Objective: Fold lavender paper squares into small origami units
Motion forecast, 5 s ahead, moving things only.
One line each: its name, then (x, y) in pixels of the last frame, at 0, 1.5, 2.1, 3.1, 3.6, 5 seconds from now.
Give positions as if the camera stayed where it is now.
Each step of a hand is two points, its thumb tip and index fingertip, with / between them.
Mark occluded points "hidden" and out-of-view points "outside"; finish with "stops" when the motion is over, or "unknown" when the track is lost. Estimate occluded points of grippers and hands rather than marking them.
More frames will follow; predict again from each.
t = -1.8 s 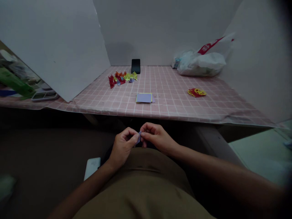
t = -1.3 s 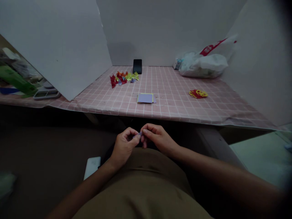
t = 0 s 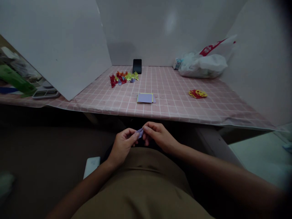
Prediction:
folded lavender origami paper: (140, 133) (139, 133) (139, 127) (141, 129) (143, 126) (142, 129)

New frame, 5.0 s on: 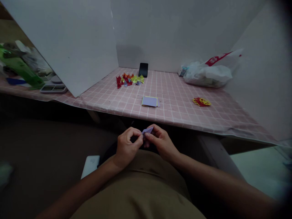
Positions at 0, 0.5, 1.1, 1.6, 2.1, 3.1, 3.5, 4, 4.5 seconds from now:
folded lavender origami paper: (147, 131) (149, 131) (147, 133) (149, 132) (153, 126) (152, 132) (152, 131) (149, 134) (147, 134)
left hand: (141, 135)/(141, 139) (143, 135)/(143, 138) (143, 136)/(142, 141) (144, 136)/(142, 140) (148, 129)/(149, 133) (149, 131)/(149, 138) (150, 133)/(149, 139) (148, 131)/(147, 137) (146, 130)/(145, 137)
right hand: (144, 134)/(146, 134) (146, 132)/(148, 136) (145, 133)/(147, 137) (144, 134)/(147, 135) (148, 126)/(151, 130) (146, 128)/(150, 133) stops

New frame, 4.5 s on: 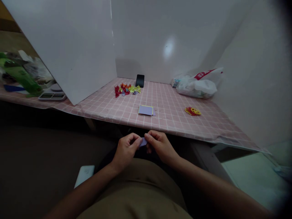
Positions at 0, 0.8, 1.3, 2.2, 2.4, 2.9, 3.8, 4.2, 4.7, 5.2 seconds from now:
folded lavender origami paper: (143, 142) (142, 140) (142, 139) (140, 137) (140, 137) (139, 136) stops
right hand: (143, 134)/(147, 144) (141, 139)/(146, 146) (142, 138)/(145, 143) (141, 141)/(144, 144) (140, 141)/(143, 145) (140, 141)/(143, 143) (140, 142)/(142, 144) (141, 142)/(141, 147) (142, 143)/(141, 147) (140, 142)/(140, 148)

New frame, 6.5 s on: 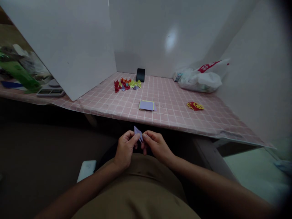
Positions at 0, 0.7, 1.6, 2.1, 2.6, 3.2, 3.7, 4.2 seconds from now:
folded lavender origami paper: (139, 134) (137, 133) (141, 136) (140, 136) (136, 144) (142, 133) (141, 138) (141, 138)
left hand: (140, 134)/(137, 141) (139, 134)/(136, 141) (142, 136)/(140, 137) (139, 135)/(137, 133) (139, 138)/(138, 139) (144, 137)/(140, 131) (142, 136)/(140, 138) (141, 136)/(140, 138)
right hand: (141, 134)/(143, 143) (139, 139)/(141, 144) (141, 135)/(145, 139) (142, 135)/(143, 138) (141, 141)/(138, 142) (145, 136)/(145, 140) (142, 136)/(144, 139) (142, 137)/(143, 138)

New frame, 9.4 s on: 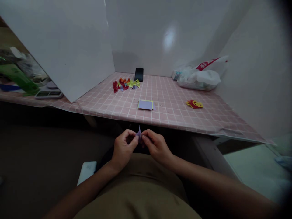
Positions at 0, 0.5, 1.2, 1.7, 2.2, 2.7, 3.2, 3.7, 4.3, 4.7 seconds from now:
folded lavender origami paper: (139, 134) (139, 134) (139, 135) (141, 136) (139, 137) (140, 137) (140, 138) (140, 139) (139, 142) (141, 145)

